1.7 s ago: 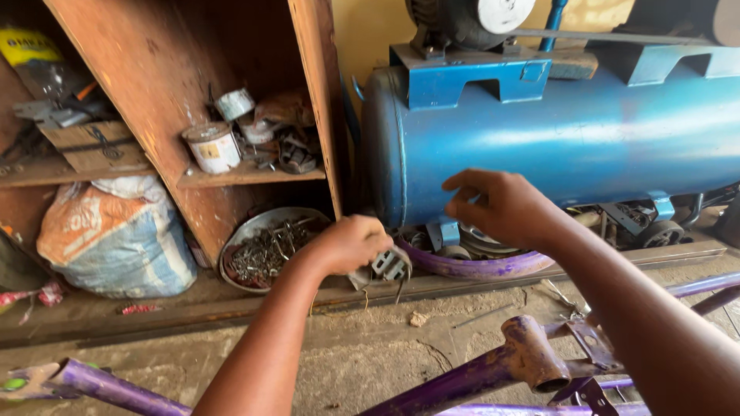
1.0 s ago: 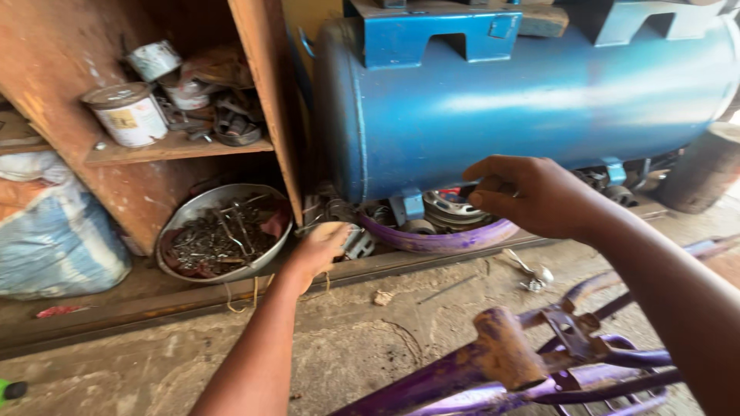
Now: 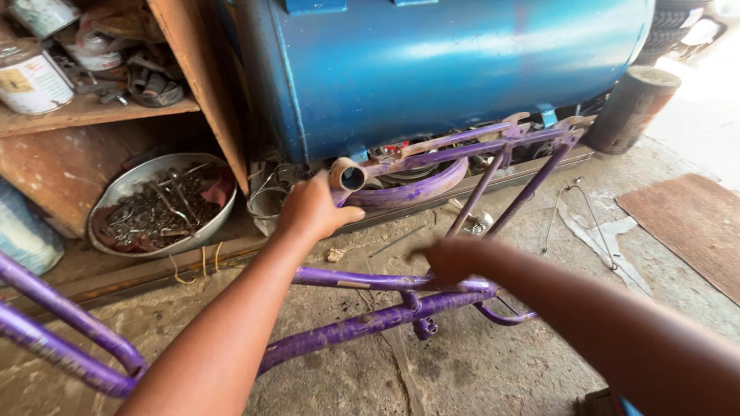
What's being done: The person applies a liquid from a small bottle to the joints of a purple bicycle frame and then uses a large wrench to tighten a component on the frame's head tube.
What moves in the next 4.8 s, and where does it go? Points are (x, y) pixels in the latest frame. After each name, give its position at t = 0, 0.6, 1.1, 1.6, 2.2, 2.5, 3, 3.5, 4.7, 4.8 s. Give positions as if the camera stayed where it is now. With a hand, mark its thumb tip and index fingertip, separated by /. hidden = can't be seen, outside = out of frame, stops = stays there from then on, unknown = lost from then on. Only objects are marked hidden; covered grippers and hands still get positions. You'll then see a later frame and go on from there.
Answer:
purple bicycle frame with fork: (347, 283) (314, 254) (289, 105) (268, 154) (254, 233) (256, 250) (305, 265) (308, 251) (338, 237) (372, 225)
rusty headset lock nut: hidden hidden hidden hidden (489, 117) (489, 117) (489, 117) hidden (529, 119) (528, 126)
left hand: (363, 214)/(335, 177) (308, 156)/(280, 137) outside (89, 182)/(110, 190) (257, 289)/(266, 299) (306, 290)/(310, 292) (322, 226)/(310, 233) (339, 234)/(300, 227) (495, 139)/(488, 127) (492, 143)/(485, 132)
right hand: (420, 285)/(410, 258) (449, 223)/(457, 216) (400, 82)/(386, 110) (316, 63)/(354, 11) (229, 214)/(212, 182) (252, 233)/(234, 214) (308, 255)/(291, 238) (447, 135)/(467, 115) (476, 225)/(467, 189) (481, 212)/(470, 182)

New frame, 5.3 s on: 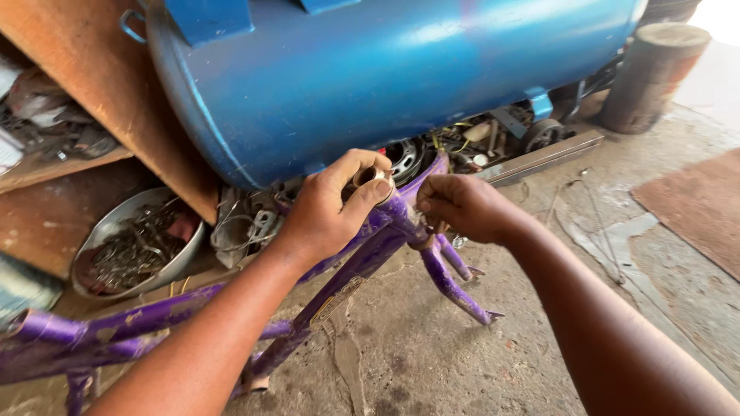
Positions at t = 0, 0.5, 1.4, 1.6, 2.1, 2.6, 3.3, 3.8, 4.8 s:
purple bicycle frame with fork: (208, 312) (223, 277) (215, 272) (217, 273) (235, 262) (378, 194) (388, 197) (375, 199) (208, 299)
bent V-shaped wire stay: (582, 220) (582, 220) (582, 220) (582, 220) (582, 220) (582, 220) (579, 216) (520, 161) hidden
rusty headset lock nut: (373, 180) (358, 162) (357, 158) (358, 159) (358, 163) (364, 187) (353, 200) (362, 198) (386, 188)
left hand: (388, 182)/(382, 168) (368, 168)/(374, 160) (366, 161)/(374, 153) (366, 162)/(374, 153) (372, 173)/(376, 159) (380, 199)/(375, 179) (372, 208)/(374, 192) (381, 199)/(382, 190) (397, 221)/(397, 197)
right hand: (421, 209)/(422, 211) (414, 212)/(417, 212) (423, 191)/(421, 195) (411, 197)/(407, 193) (479, 223)/(484, 216) (458, 251)/(463, 232) (537, 255)/(533, 254) (533, 184)/(518, 187) (379, 205)/(376, 176)

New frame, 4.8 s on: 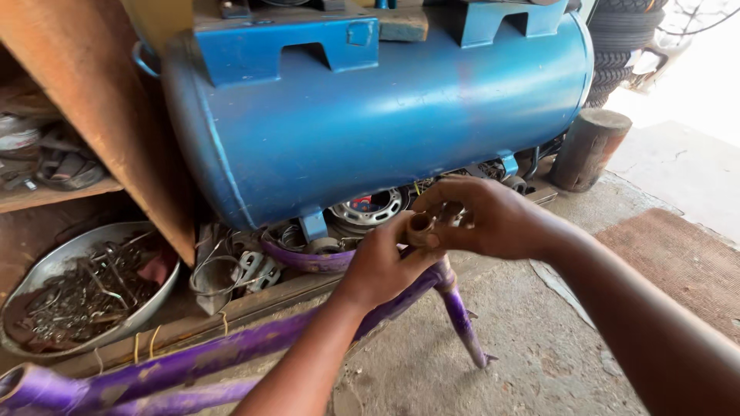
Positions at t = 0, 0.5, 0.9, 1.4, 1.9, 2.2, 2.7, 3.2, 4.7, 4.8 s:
purple bicycle frame with fork: (272, 341) (256, 366) (265, 359) (670, 351) (670, 351) (670, 351) (670, 351) (670, 351) (289, 334) (292, 335)
large double open-ended wrench: hidden hidden hidden hidden hidden outside outside hidden (564, 196) (559, 198)
rusty headset lock nut: (421, 225) (425, 227) (421, 225) (422, 220) (422, 220) (422, 220) (422, 220) (422, 220) (447, 243) (447, 243)
left hand: (442, 254)/(431, 234) (443, 257)/(424, 245) (435, 267)/(414, 252) (464, 342)/(417, 300) (459, 320)/(424, 280) (547, 387)/(525, 314) (531, 376)/(524, 330) (500, 343)/(455, 291) (483, 282)/(468, 267) (483, 286)/(469, 269)
right hand: (427, 240)/(416, 215) (423, 248)/(412, 223) (414, 247)/(405, 217) (453, 274)/(433, 237) outside outside outside outside (623, 157)/(620, 163) (615, 158)/(605, 164)

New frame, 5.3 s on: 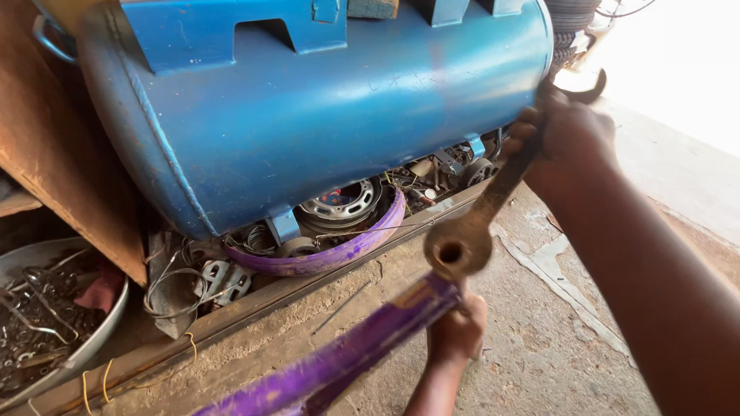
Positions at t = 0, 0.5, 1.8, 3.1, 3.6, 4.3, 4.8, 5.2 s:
purple bicycle frame with fork: (318, 367) (309, 366) (297, 373) (315, 377) (313, 374) (289, 381) (294, 370) (311, 366)
large double open-ended wrench: (511, 173) (496, 164) (571, 185) (545, 197) (619, 236) (642, 195) (605, 153) (513, 159)
rusty headset lock nut: (450, 253) (440, 243) (443, 241) (458, 250) (467, 239) (461, 231) (453, 225) (463, 236)
left hand: (473, 292)/(476, 289) (469, 295)/(463, 295) (471, 296)/(464, 291) (484, 296)/(476, 288) (491, 274)/(485, 272) (490, 283)/(480, 279) (485, 284)/(475, 282) (486, 288)/(475, 278)
right hand: (555, 100)/(541, 102) (533, 93)/(518, 93) (602, 149)/(613, 134) (601, 141)/(585, 148) (737, 211)/(695, 217) outside (672, 64)/(629, 72) (547, 79)/(521, 96)

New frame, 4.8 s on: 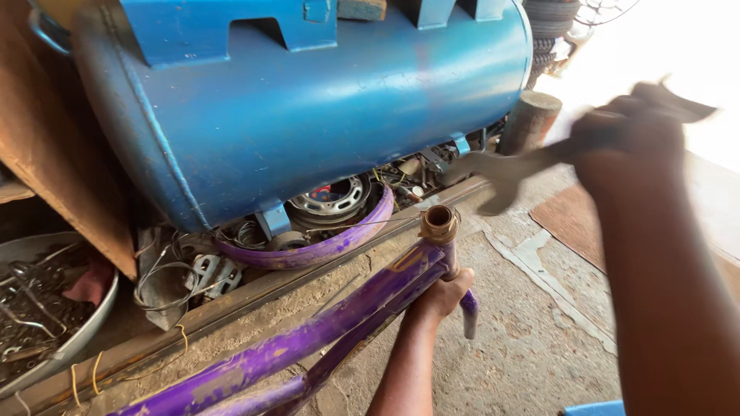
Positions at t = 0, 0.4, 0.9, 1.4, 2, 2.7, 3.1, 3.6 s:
purple bicycle frame with fork: (289, 347) (304, 347) (324, 351) (321, 352) (323, 354) (323, 360) (330, 362) (314, 359)
large double open-ended wrench: (572, 150) (491, 156) (441, 167) (447, 162) (463, 142) (420, 167) (449, 166) (577, 207)
rusty headset lock nut: (438, 220) (447, 230) (457, 244) (455, 245) (456, 247) (463, 250) (472, 258) (460, 240)
left hand: (468, 274)/(459, 273) (469, 279)/(459, 270) (472, 284)/(460, 280) (473, 278)/(463, 282) (478, 285)/(465, 277) (475, 282)/(462, 289) (472, 278)/(470, 281) (470, 272)/(462, 278)
right hand: (628, 72)/(592, 78) (523, 84)/(499, 99) (433, 94)/(418, 117) (445, 92)/(430, 109) (462, 67)/(450, 80) (388, 96)/(378, 123) (435, 90)/(421, 109) (623, 178)/(624, 168)

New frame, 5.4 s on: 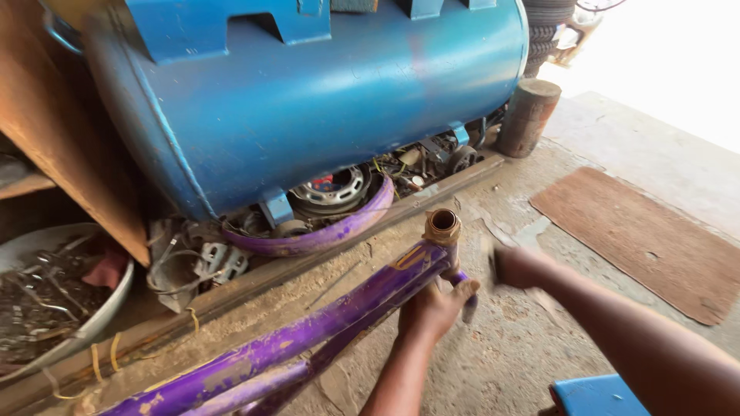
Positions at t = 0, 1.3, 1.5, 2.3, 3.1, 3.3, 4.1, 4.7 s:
purple bicycle frame with fork: (283, 344) (261, 328) stops
large double open-ended wrench: (495, 268) (540, 338) stops
rusty headset lock nut: (443, 222) (404, 182) stops
left hand: (478, 285)/(444, 266) (455, 270)/(424, 231) (454, 269)/(414, 238) (454, 267)/(436, 274) stops
right hand: (501, 271)/(508, 260) (406, 200)/(394, 174) (407, 199)/(401, 168) (406, 198)/(394, 162) (398, 195)/(393, 173) (402, 196)/(390, 174) (408, 201)/(397, 173) (418, 197)/(404, 171)

